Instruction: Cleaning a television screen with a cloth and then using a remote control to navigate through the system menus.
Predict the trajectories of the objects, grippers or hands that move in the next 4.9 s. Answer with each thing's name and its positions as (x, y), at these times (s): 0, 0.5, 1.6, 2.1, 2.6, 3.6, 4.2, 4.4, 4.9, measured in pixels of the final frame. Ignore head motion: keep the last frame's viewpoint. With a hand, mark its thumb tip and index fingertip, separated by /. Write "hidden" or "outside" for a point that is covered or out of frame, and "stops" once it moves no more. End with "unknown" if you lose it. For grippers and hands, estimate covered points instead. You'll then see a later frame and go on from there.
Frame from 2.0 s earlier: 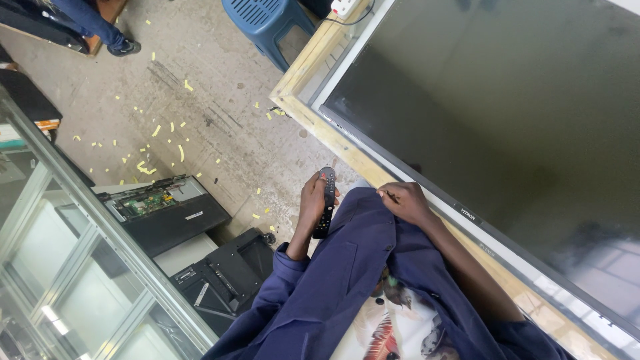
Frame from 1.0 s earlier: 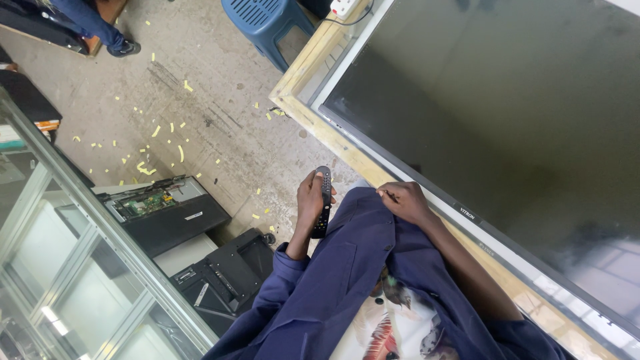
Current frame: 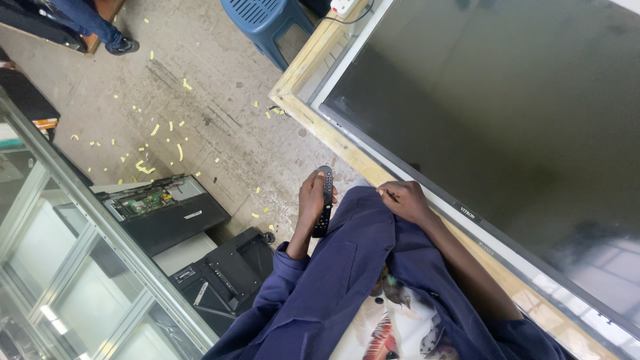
black TV remote control: (324, 201) (324, 201) (326, 199) (327, 175) (337, 172) (331, 192) stops
left hand: (320, 173)/(334, 179) (322, 174)/(335, 180) (313, 173)/(330, 174) (334, 183)/(322, 156) (337, 197)/(333, 154) (333, 199)/(328, 171) stops

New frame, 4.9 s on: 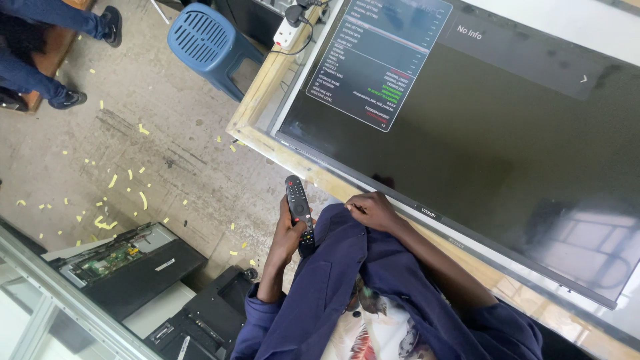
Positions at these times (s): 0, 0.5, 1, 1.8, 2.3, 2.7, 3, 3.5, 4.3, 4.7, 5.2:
black TV remote control: (301, 215) (301, 215) (301, 215) (299, 200) (300, 191) (304, 194) (303, 196) (296, 217) stops
left hand: (303, 225)/(294, 191) (303, 225)/(294, 191) (303, 225)/(295, 192) (298, 194)/(302, 188) (297, 202)/(297, 173) (300, 201)/(305, 174) (304, 198)/(308, 178) (298, 209)/(301, 199) (297, 209)/(300, 202) (302, 215)/(301, 203) (302, 211)/(301, 206)

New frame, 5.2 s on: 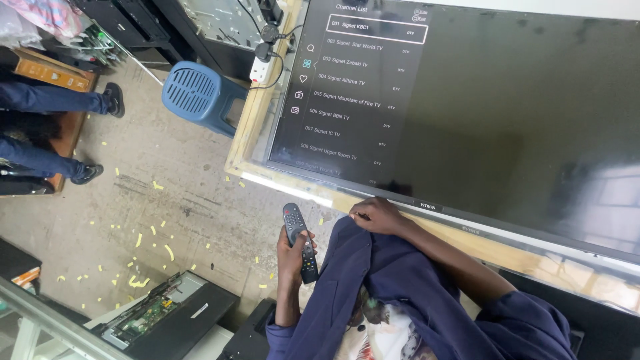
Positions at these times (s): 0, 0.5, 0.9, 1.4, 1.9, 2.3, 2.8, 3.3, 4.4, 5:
black TV remote control: (300, 241) (307, 239) (307, 241) stops
left hand: (305, 232)/(303, 227) (311, 239)/(308, 225) (306, 232)/(309, 222) (304, 230)/(308, 223) (305, 233)/(307, 223) (314, 240)/(309, 223) stops

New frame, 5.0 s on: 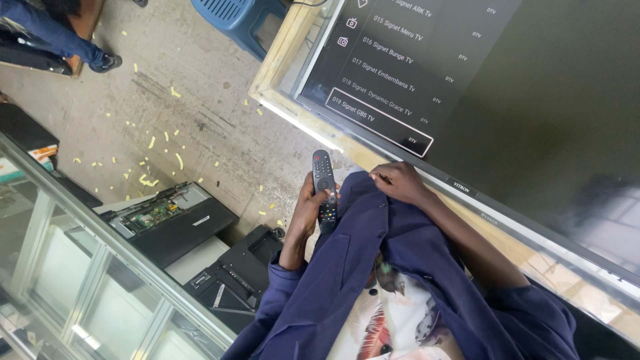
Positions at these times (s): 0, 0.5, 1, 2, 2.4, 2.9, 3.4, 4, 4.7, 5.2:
black TV remote control: (325, 190) (324, 191) (325, 191) (324, 166) (327, 176) (327, 181) (324, 184) (339, 193) (322, 207) (321, 220)
left hand: (329, 193)/(328, 173) (329, 193)/(328, 173) (329, 193)/(328, 173) (329, 187)/(323, 150) (331, 189)/(330, 158) (333, 186)/(333, 162) (324, 172)/(332, 171) (347, 184)/(352, 183) (327, 196)/(324, 174) (322, 220)/(325, 200)
right hand: (374, 173)/(372, 176) (373, 174)/(372, 176) (374, 174)/(373, 176) (373, 170)/(369, 174) (373, 173)/(370, 176) (373, 174)/(370, 177) (372, 175)/(370, 176) (370, 176)/(368, 175) (316, 180)/(305, 185) (329, 178)/(319, 185)

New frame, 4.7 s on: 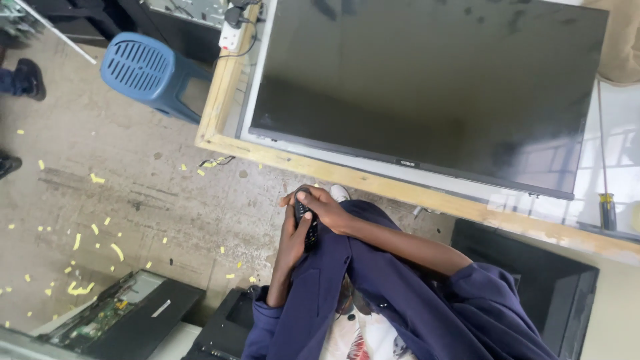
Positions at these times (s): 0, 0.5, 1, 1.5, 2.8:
black TV remote control: (306, 217) (306, 235) (307, 248) (291, 252) (579, 195)
left hand: (307, 206)/(297, 191) (308, 232)/(304, 215) (311, 244)/(309, 228) (299, 254)/(288, 236) (382, 222)/(384, 207)
right hand: (295, 191)/(285, 201) (302, 194)/(294, 205) (304, 207)/(296, 216) (272, 225)/(269, 231) (528, 221)/(546, 208)

